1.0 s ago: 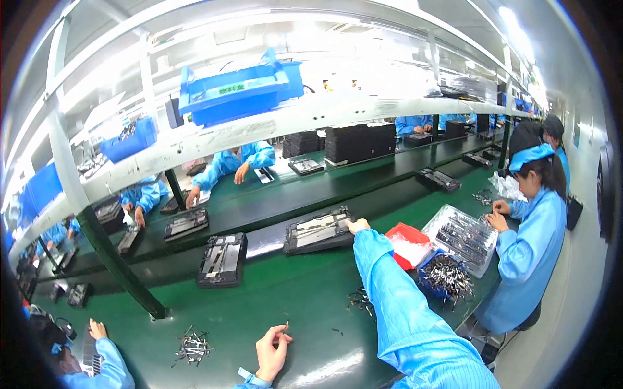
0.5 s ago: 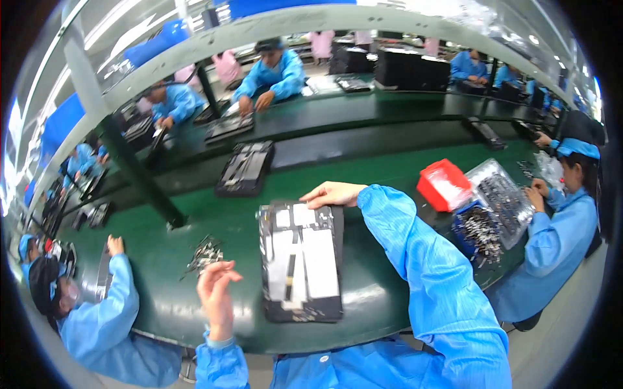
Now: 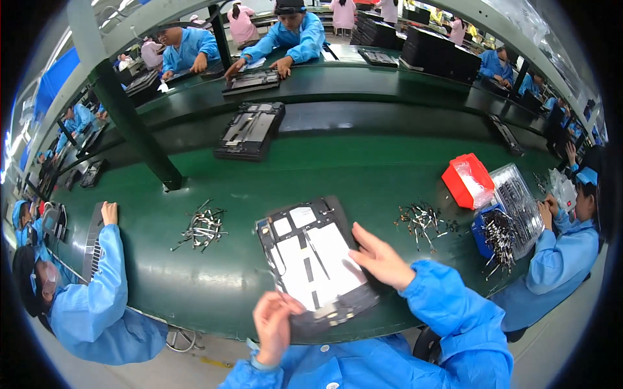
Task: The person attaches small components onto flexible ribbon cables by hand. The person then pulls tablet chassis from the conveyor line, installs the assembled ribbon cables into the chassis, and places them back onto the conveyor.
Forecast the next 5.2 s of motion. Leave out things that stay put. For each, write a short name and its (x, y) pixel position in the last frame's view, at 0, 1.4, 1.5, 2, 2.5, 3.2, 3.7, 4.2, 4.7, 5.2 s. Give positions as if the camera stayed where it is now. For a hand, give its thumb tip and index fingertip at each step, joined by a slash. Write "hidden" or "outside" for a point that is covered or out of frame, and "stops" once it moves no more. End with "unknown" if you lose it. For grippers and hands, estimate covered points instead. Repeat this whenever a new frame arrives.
thin black ribbon cable: (280, 286) (293, 278) (293, 271) (293, 268) (293, 271) (292, 271) (292, 266) (291, 263) stops
left hand: (287, 305)/(289, 298) (272, 308)/(275, 300) (261, 302)/(263, 294) (271, 296)/(279, 286) (268, 296)/(279, 287) (270, 294)/(278, 289) (300, 310)/(296, 310) (305, 302)/(293, 295) (315, 305)/(292, 295) (316, 305)/(293, 292)
right hand: (348, 257)/(353, 223) (298, 280)/(286, 265) (291, 273)/(280, 256) (290, 270)/(278, 250) (289, 271)/(275, 251) (290, 273)/(277, 255) (290, 266)/(280, 251) (293, 256)/(290, 252) (290, 250)/(289, 246) (292, 248)/(287, 236)

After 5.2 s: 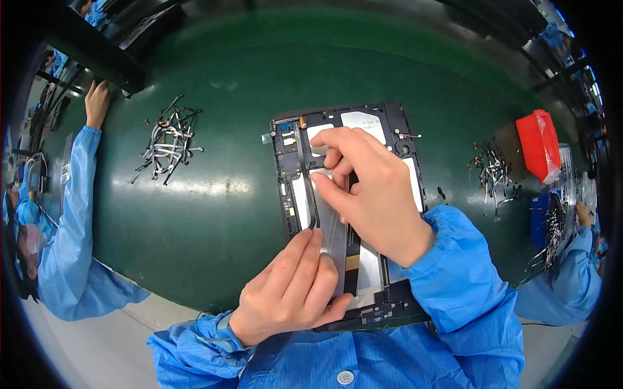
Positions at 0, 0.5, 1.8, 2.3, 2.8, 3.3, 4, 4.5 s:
black tablet chassis with silver panels: (348, 211) (348, 211) (348, 211) (348, 211) (348, 211) (348, 211) (348, 211) (370, 186)
thin black ribbon cable: (312, 202) (315, 202) (319, 217) (326, 219) (325, 211) (331, 209) (328, 213) (336, 167)
left hand: (348, 287)/(313, 260) (338, 289)/(314, 264) (290, 291)/(284, 273) (281, 294)/(282, 273) (280, 292)/(283, 277) (291, 302)/(287, 281) (282, 290)/(284, 277) (319, 328)/(270, 245)
right hand: (318, 181)/(312, 159) (335, 198)/(317, 180) (314, 242)/(302, 229) (322, 240)/(312, 226) (322, 246)/(305, 231) (337, 259)/(318, 241) (369, 259)/(340, 230) (445, 247)/(462, 195)

